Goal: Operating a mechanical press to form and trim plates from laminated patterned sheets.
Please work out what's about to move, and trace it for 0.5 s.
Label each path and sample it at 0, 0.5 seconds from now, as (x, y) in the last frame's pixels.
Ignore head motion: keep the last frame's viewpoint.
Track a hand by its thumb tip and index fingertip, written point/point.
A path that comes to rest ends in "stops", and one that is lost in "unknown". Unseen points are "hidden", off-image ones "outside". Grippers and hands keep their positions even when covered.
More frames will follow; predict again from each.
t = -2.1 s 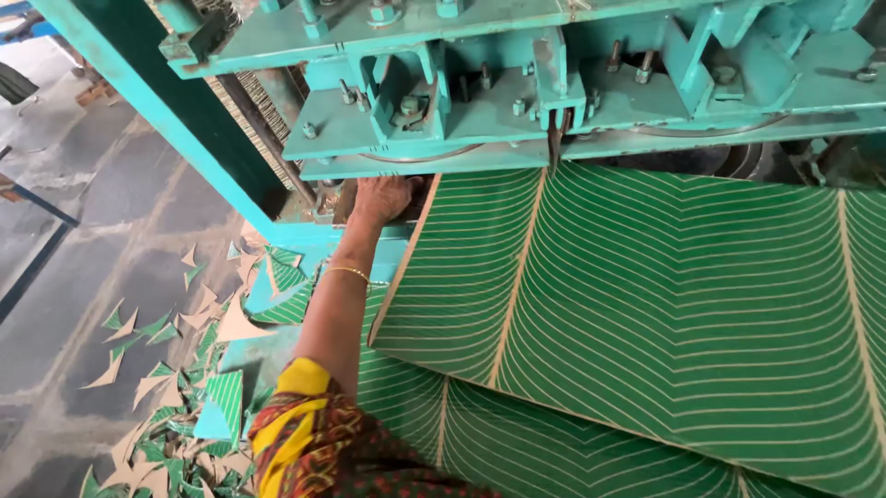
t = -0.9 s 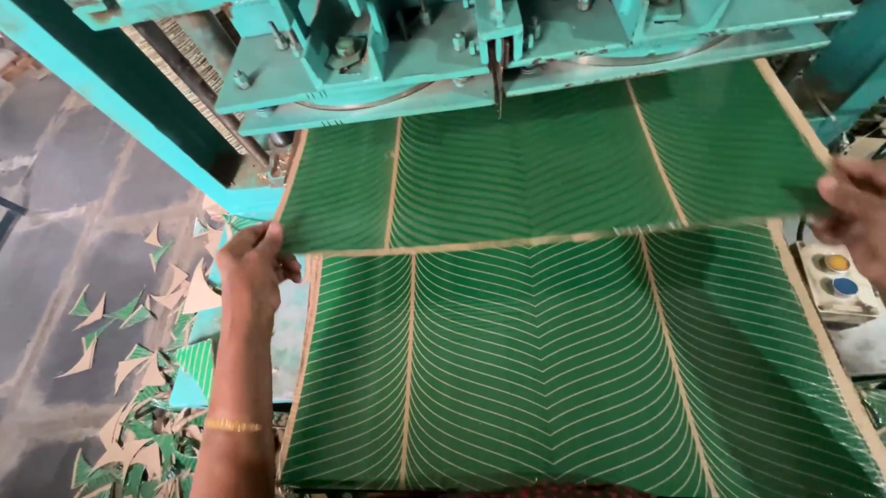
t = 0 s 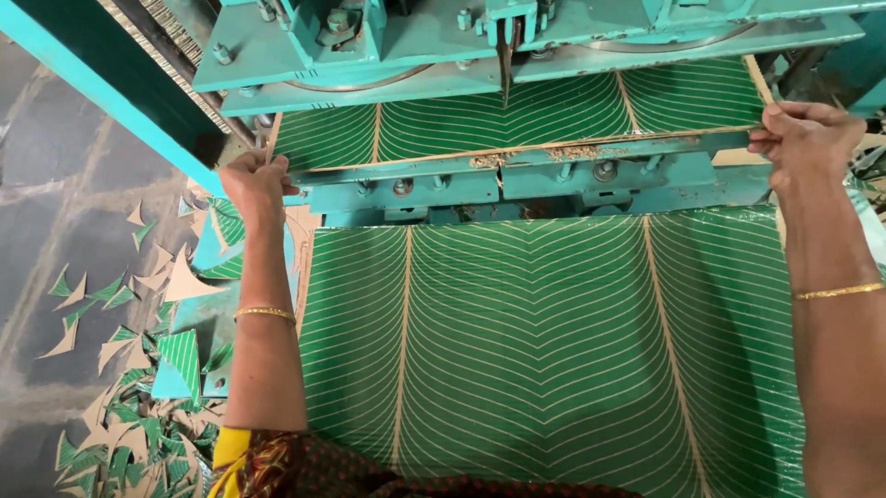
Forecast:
left hand: (282, 155)/(283, 156) (271, 151)/(266, 147)

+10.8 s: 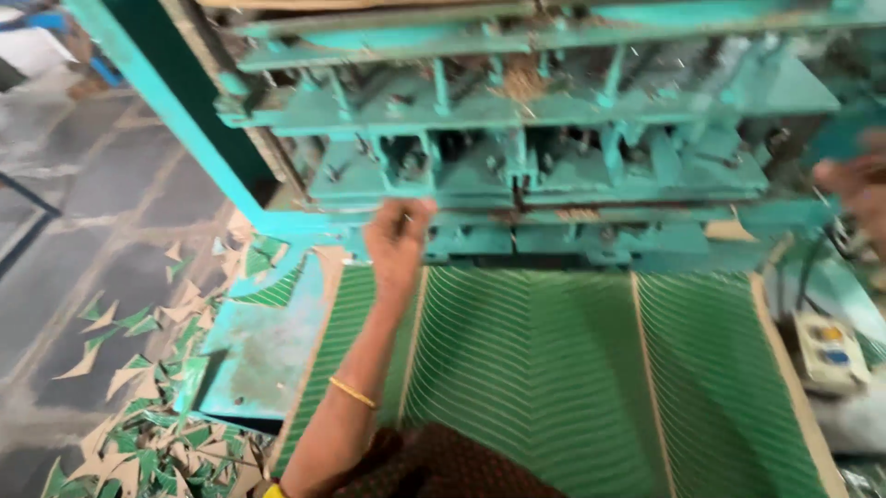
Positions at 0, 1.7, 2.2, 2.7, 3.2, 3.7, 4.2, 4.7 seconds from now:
green leaf-patterned laminated sheet: (533, 380) (533, 380) (533, 380) (533, 380) (533, 380) (533, 380) (533, 380) (530, 352)
green sheet trimmings: hidden (551, 172) (551, 172) (551, 172) (551, 172) (551, 172) (567, 176) (536, 215)
left hand: (426, 209)/(423, 217) (492, 298)/(463, 256) (492, 296)/(463, 255) (494, 292)/(467, 251) (626, 198)/(620, 130) (635, 208)/(632, 169) (566, 195)/(567, 187) (500, 246)/(504, 234)

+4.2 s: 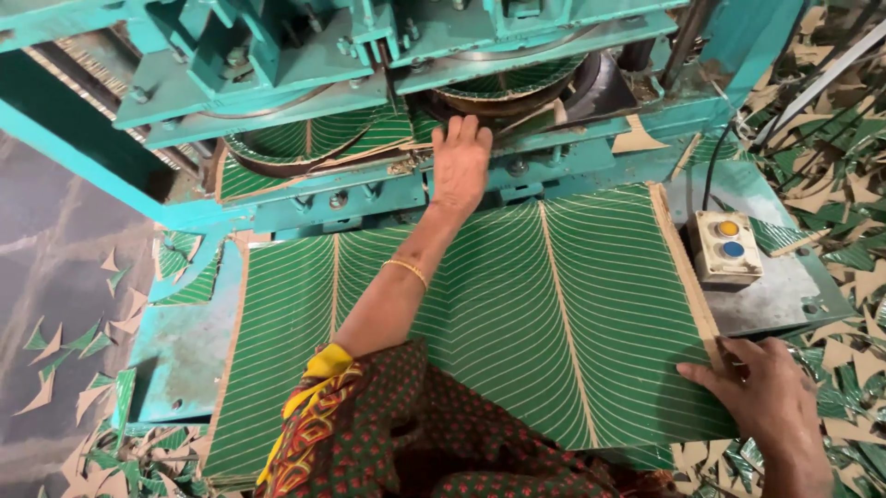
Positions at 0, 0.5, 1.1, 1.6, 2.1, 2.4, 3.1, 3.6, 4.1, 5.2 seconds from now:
green leaf-patterned laminated sheet: (454, 325) (457, 319) (476, 310) (501, 319) (490, 239) (475, 269) (437, 139) (437, 122) (436, 119) (412, 111)
green sheet trimmings: (464, 127) (430, 176) hidden hidden hidden hidden hidden hidden hidden hidden
left hand: (481, 149)/(482, 139) (417, 213)/(419, 200) (187, 350)/(159, 354) (239, 355)/(221, 350) (224, 368)/(209, 357) (256, 398)/(241, 363) (207, 213)/(206, 201) (224, 171)/(220, 167) (220, 173)/(221, 166) (327, 355)/(300, 313)
right hand: (682, 373)/(724, 348) (695, 364)/(738, 350) (721, 350)/(733, 360) (763, 344)/(759, 357) (760, 353)/(767, 345) (761, 345)/(772, 328) (699, 127)/(706, 120) (664, 100)/(671, 98) (659, 93)/(664, 94) (712, 273)/(736, 243)

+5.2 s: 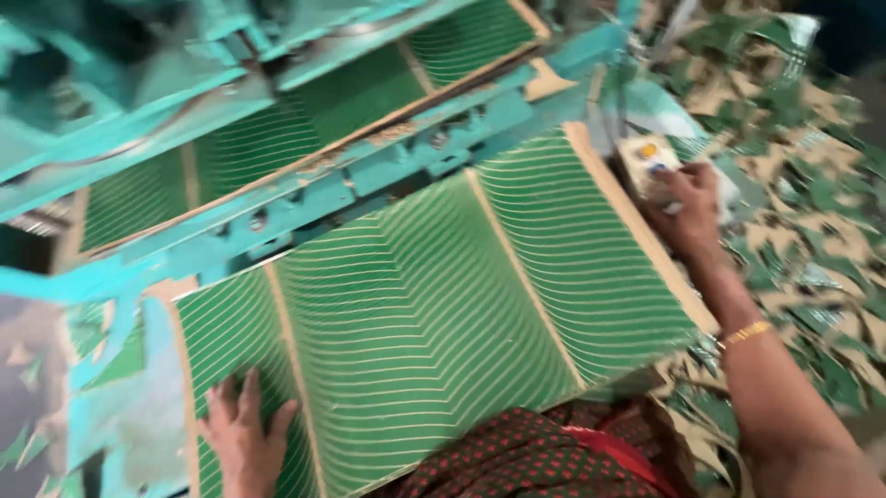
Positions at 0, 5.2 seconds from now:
green leaf-patterned laminated sheet: (408, 311) (389, 117)
left hand: (294, 405)/(250, 372) (109, 467)/(42, 418)

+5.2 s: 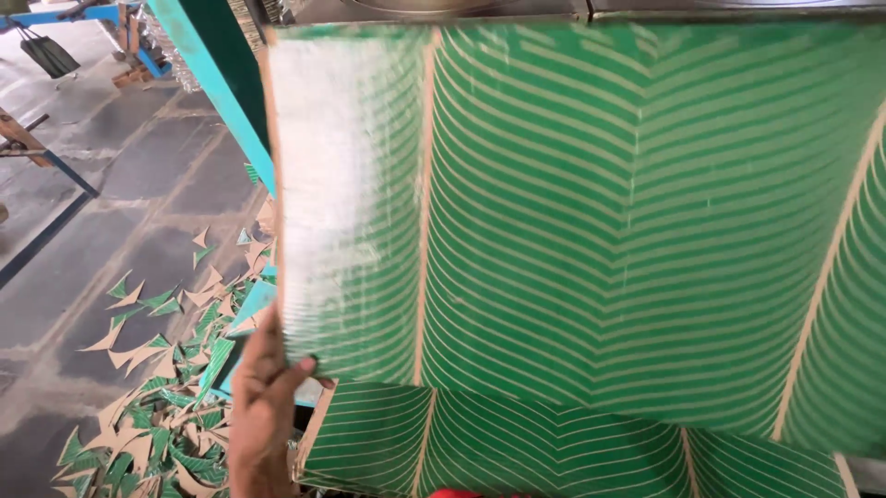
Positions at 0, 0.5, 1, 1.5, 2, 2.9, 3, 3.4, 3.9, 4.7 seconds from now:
green leaf-patterned laminated sheet: (623, 228) (611, 83) (548, 13) (540, 5) (545, 21) (499, 7) (499, 7) (499, 7) (499, 7) hidden
left hand: (311, 362)/(294, 305) (214, 116)/(223, 87) (237, 22)/(235, 30) (235, 21)/(237, 22) (249, 32)/(246, 41) (362, 210)/(370, 206) (428, 270)/(430, 268) (457, 319)/(444, 309) (456, 326)/(443, 317) (460, 326)/(447, 319)

